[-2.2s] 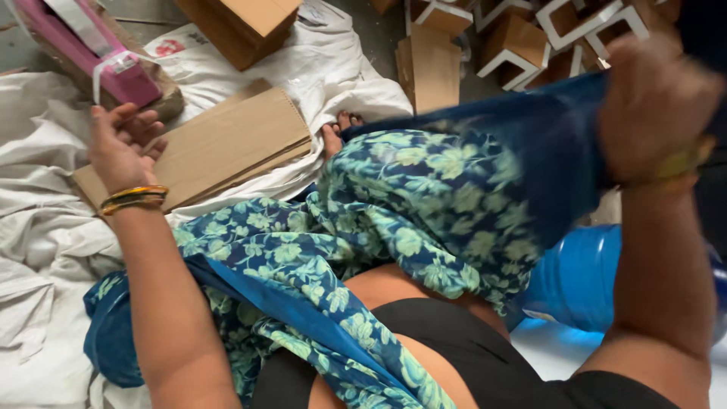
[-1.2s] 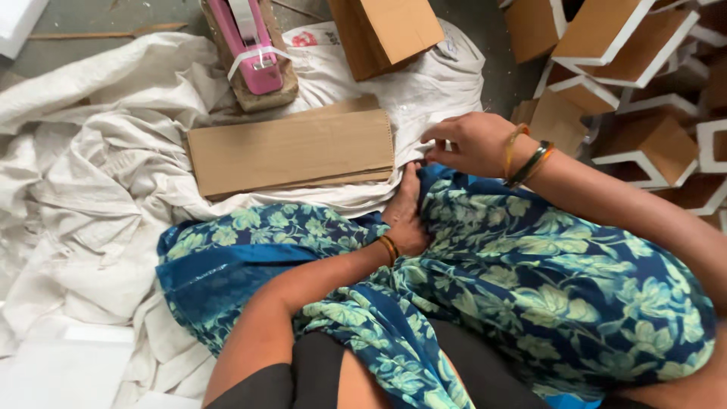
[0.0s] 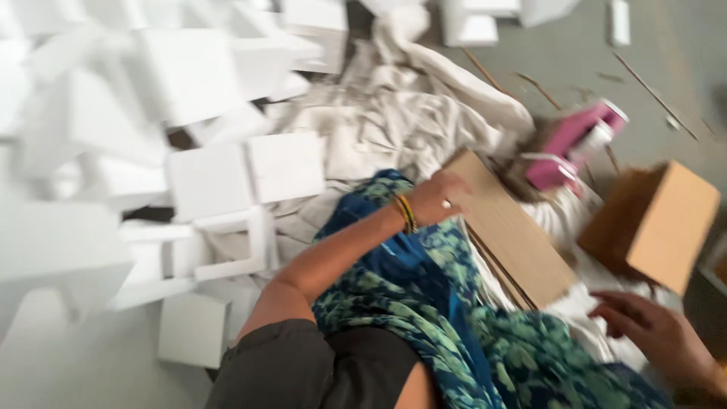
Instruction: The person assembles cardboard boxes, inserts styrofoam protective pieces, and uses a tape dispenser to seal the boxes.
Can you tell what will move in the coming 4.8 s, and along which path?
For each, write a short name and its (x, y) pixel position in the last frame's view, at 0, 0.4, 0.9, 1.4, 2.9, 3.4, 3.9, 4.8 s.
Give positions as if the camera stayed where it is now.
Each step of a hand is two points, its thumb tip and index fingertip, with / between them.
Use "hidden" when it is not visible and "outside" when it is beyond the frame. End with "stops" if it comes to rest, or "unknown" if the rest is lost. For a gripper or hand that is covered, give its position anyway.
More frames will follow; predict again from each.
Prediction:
white U-shaped styrofoam piece: (191, 75) (191, 75) (252, 16) (623, 252) (650, 232) (585, 246) (548, 265) (542, 248)
long beige cardboard strip: (509, 233) (509, 233) (509, 233) (509, 233) (509, 233) (509, 233) (509, 233) (530, 247)
left hand: (459, 210)/(467, 191) (239, 94)/(217, 27) (291, 94)/outside (557, 210)/(561, 247) (585, 253)/(584, 196) (562, 217)/(571, 194) (472, 206)/(469, 175) (525, 230)/(514, 220)
right hand: (605, 311)/(599, 295) (600, 286)/(597, 271) (577, 264)/(599, 228) (626, 306)/(693, 251) (610, 283)/(617, 254) (593, 289)/(605, 272) (545, 295)/(558, 286) (521, 283)/(540, 275)

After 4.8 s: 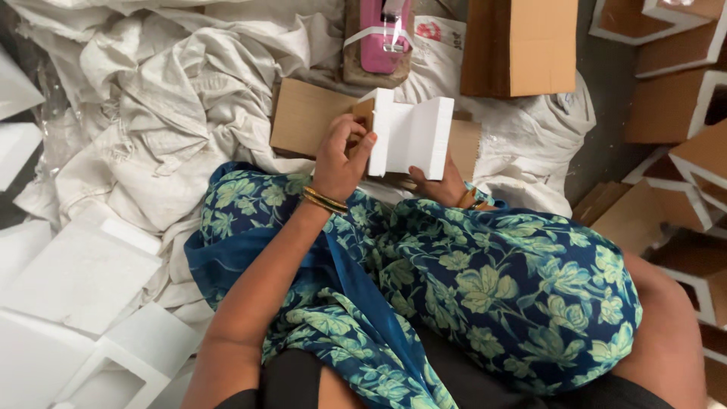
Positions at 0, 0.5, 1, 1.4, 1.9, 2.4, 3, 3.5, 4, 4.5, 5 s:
white U-shaped styrofoam piece: (407, 136) (408, 144) (418, 150) (438, 149) (401, 129) (411, 136) (403, 135) (398, 131) (380, 143) (392, 135) (394, 140)
long beige cardboard strip: (398, 139) (430, 164) (443, 163) (443, 182) (404, 162) (419, 180) (395, 191) (390, 187) (386, 192) (389, 209) (392, 204)
orange-brown cardboard sheet: (543, 45) (543, 45) (543, 45) (543, 45) (543, 45) (543, 45) (543, 45) outside (401, 68) (380, 106) (381, 115)
left hand: (378, 136)/(363, 130) (393, 151)/(371, 113) (399, 158)/(381, 132) (415, 141)/(416, 111) (409, 117)/(399, 70) (416, 111)/(404, 95) (405, 101)/(395, 86) (402, 98)/(392, 88) (395, 100)/(393, 79) (392, 125)/(390, 89) (380, 118)/(381, 99)
right hand: (413, 168)/(426, 144) (511, 215)/(507, 185) (467, 192)/(482, 173) (463, 190)/(492, 146) (425, 178)/(438, 149) (464, 168)/(451, 132) (433, 117)/(438, 86) (500, 68)/(586, 15) (408, 198)/(437, 129) (378, 181)/(410, 138) (391, 161)/(397, 155)

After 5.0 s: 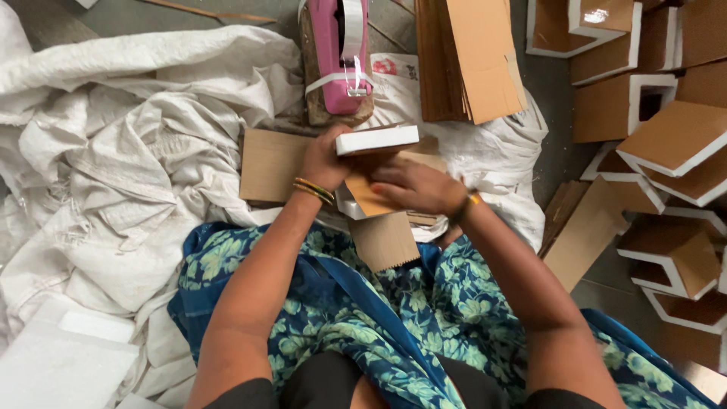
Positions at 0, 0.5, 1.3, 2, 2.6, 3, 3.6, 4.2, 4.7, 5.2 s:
long beige cardboard strip: (382, 231) (384, 235) (379, 235) (380, 225) (375, 213) (377, 217) (385, 231) (381, 235) (363, 225) (364, 219)
orange-brown cardboard sheet: (373, 182) (372, 175) (377, 185) (373, 182) (384, 182) (383, 178) (383, 190) (380, 195) (367, 185) (366, 175)
left hand: (355, 150)/(353, 132) (357, 148)/(351, 131) (354, 148)/(348, 126) (352, 147)/(351, 119) (355, 117)/(363, 113) (374, 142)/(367, 116) (371, 152)/(371, 124) (364, 155)/(368, 127) (354, 152)/(359, 121) (366, 133)/(349, 116)
right hand: (375, 194)/(378, 184) (362, 200)/(363, 199) (388, 195)/(366, 194) (413, 148)/(406, 140) (411, 151)/(412, 141) (408, 141)/(419, 139) (404, 157)/(404, 141) (390, 154)/(388, 139) (385, 156)/(390, 114) (382, 141)/(381, 100)

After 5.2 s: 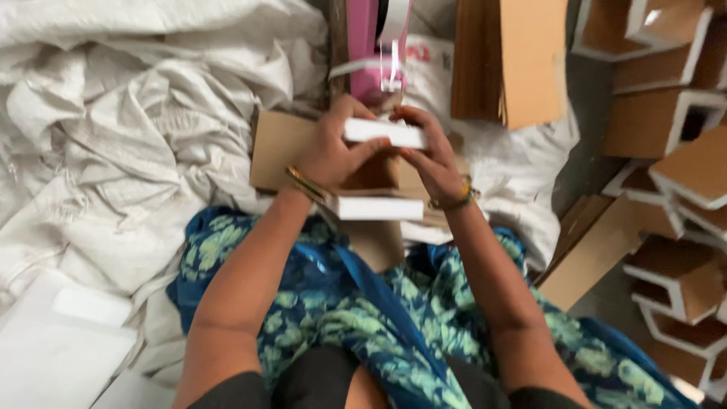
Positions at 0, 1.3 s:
left hand: (385, 144)/(368, 123) (387, 173)/(381, 149)
right hand: (399, 152)/(403, 107) (398, 156)/(393, 145)

